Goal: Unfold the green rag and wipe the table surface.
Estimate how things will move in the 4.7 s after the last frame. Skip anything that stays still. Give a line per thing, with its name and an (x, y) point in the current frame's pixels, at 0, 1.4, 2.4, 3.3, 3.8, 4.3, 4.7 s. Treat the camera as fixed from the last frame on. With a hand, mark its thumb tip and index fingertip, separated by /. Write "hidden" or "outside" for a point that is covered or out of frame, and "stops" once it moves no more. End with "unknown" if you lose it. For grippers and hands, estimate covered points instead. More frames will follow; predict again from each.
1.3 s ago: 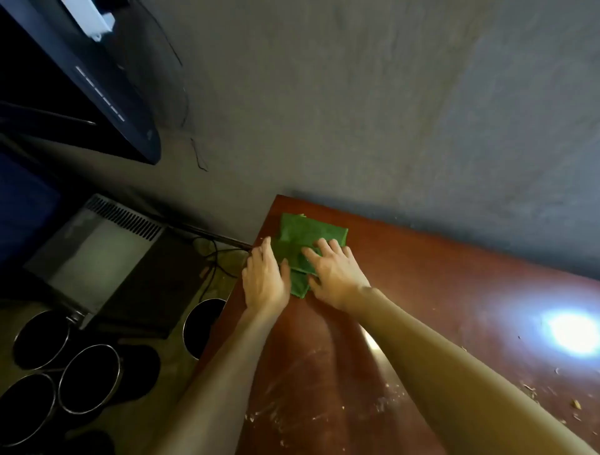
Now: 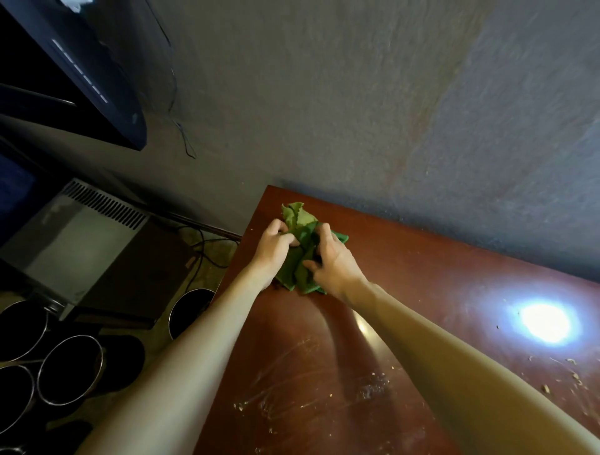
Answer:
dark green rag: (304, 257) outside outside outside (397, 319) (324, 300) (292, 246)
light green cloth: (299, 216) outside outside outside hidden hidden hidden
left hand: (292, 243)/(287, 240) outside outside (588, 346)/(593, 353) (351, 286)/(347, 289) (319, 272)/(318, 272) (254, 255)/(261, 253)
right hand: (306, 263)/(314, 239) outside outside outside (438, 316)/(458, 307) (336, 276)/(331, 262) (294, 243)/(297, 220)

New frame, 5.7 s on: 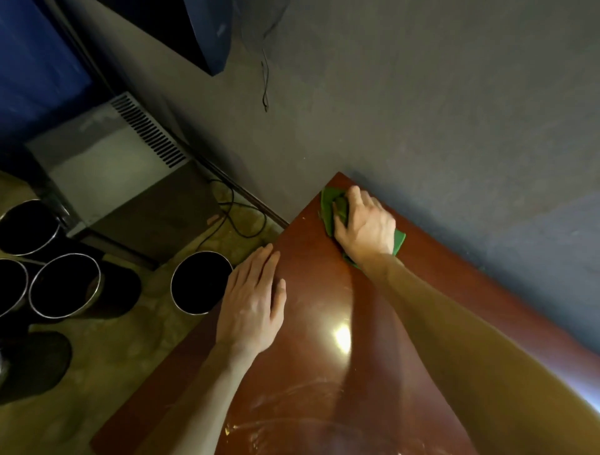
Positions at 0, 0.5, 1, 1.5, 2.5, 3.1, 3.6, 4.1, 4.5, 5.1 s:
dark green rag: (345, 223) (325, 230) (337, 223) (346, 240) (370, 273) (360, 255) (362, 260) (316, 326) (360, 222) (346, 221)
right hand: (336, 213)/(350, 204) (313, 224)/(312, 209) (335, 229)/(326, 204) (346, 244)/(335, 221) (376, 276)/(358, 251) (363, 261)/(347, 235) (363, 262)/(356, 233) (317, 333)/(305, 302) (359, 227)/(359, 200) (342, 224)/(345, 195)

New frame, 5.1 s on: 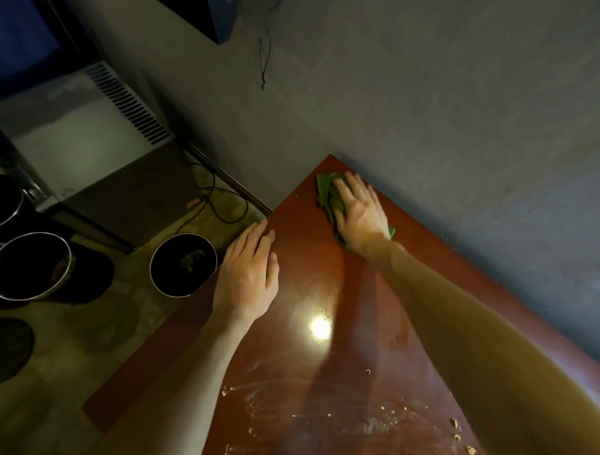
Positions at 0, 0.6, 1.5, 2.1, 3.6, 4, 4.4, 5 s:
dark green rag: (337, 202) (356, 205) (345, 191) (294, 269) (231, 283) (229, 329) (332, 293) (282, 317)
left hand: (269, 253)/(268, 234) (269, 253)/(267, 237) (277, 251)/(267, 235) (276, 256)/(262, 224) (163, 296)/(169, 313) stops
right hand: (334, 203)/(338, 177) (348, 205)/(361, 191) (337, 188)/(348, 177) (278, 270)/(269, 252) (238, 299)/(220, 272) (228, 345)/(210, 313) (330, 303)/(325, 274) (279, 326)/(270, 301)

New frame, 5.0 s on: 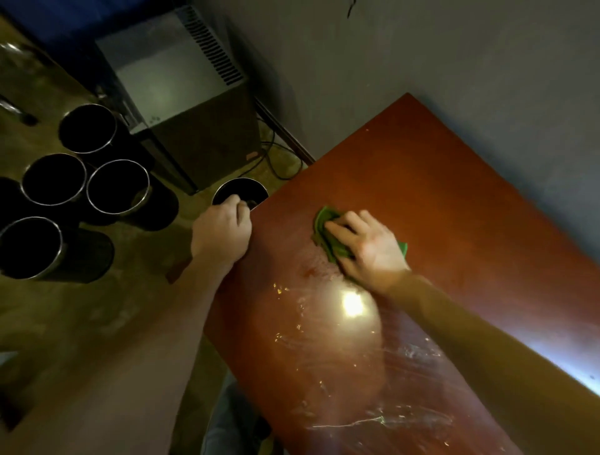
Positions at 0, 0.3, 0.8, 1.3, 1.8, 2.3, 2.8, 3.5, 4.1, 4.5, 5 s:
dark green rag: (339, 238) (308, 211) (248, 228) (238, 236) (214, 264) (268, 239) (326, 229) (298, 245) (302, 217) (321, 232) (398, 220)
left hand: (238, 202)/(239, 217) (239, 201)/(238, 216) (192, 240)/(195, 263) (183, 240)/(196, 255) (168, 250)/(183, 262) (177, 247)/(185, 261) (178, 244)/(191, 258) (239, 227)/(234, 227) (239, 227)/(237, 234) (243, 228)/(238, 217) (285, 228)/(290, 202)
right hand: (335, 246)/(329, 222) (302, 220)/(302, 193) (244, 243)/(242, 214) (232, 249)/(234, 221) (208, 282)/(207, 245) (263, 253)/(262, 220) (325, 236)/(324, 205) (294, 256)/(293, 228) (306, 230)/(296, 203) (321, 241)/(316, 216) (399, 221)/(405, 198)

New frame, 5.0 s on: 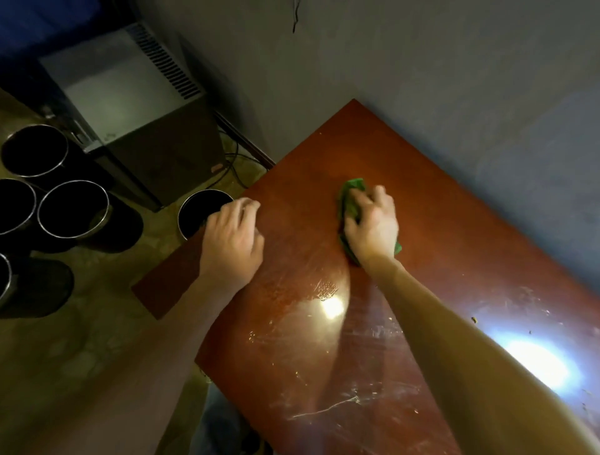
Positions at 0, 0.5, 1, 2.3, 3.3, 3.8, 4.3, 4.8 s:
dark green rag: (354, 214) (375, 210) (359, 188) (406, 207) (453, 210) (424, 214) (397, 226) (373, 209)
left hand: (250, 230)/(252, 205) (302, 206)/(301, 191) (302, 204)/(299, 189) stops
right hand: (354, 214)/(358, 193) (367, 215)/(375, 196) (358, 198)/(353, 179) (401, 211)/(398, 191) (448, 211)/(453, 196) (420, 216)/(424, 199) (389, 229)/(393, 209) (372, 217)/(372, 192)

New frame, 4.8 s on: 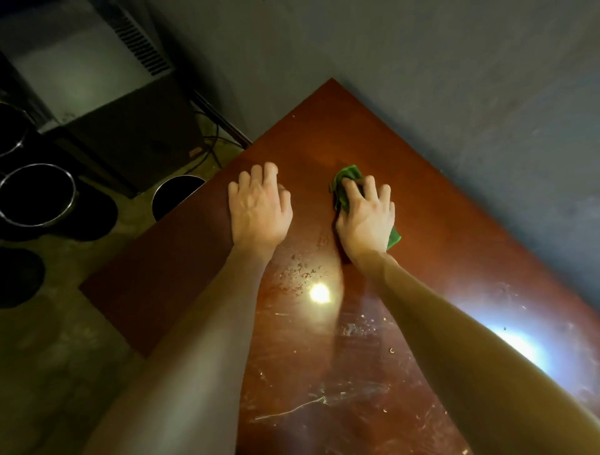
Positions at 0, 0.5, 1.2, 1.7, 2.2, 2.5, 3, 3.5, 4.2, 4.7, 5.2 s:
dark green rag: (351, 199) (320, 205) (253, 254) (264, 237) (259, 272) (168, 303) (258, 304) (271, 312) (255, 414) (316, 411) (284, 413)
left hand: (276, 189)/(272, 178) (194, 239)/(189, 241) (182, 233)/(186, 239) (181, 233)/(185, 240) (140, 270)/(136, 265) (118, 272)/(126, 252) (123, 271)/(125, 246) (122, 271)/(125, 247) (193, 308)/(189, 303) stops
right hand: (349, 207)/(350, 181) (312, 209)/(314, 185) (246, 260)/(255, 241) (254, 240)/(265, 221) (257, 283)/(256, 258) (167, 319)/(161, 293) (256, 320)/(260, 295) (277, 329)/(277, 300) (258, 435)/(248, 398) (320, 428)/(313, 394) (288, 440)/(281, 404)

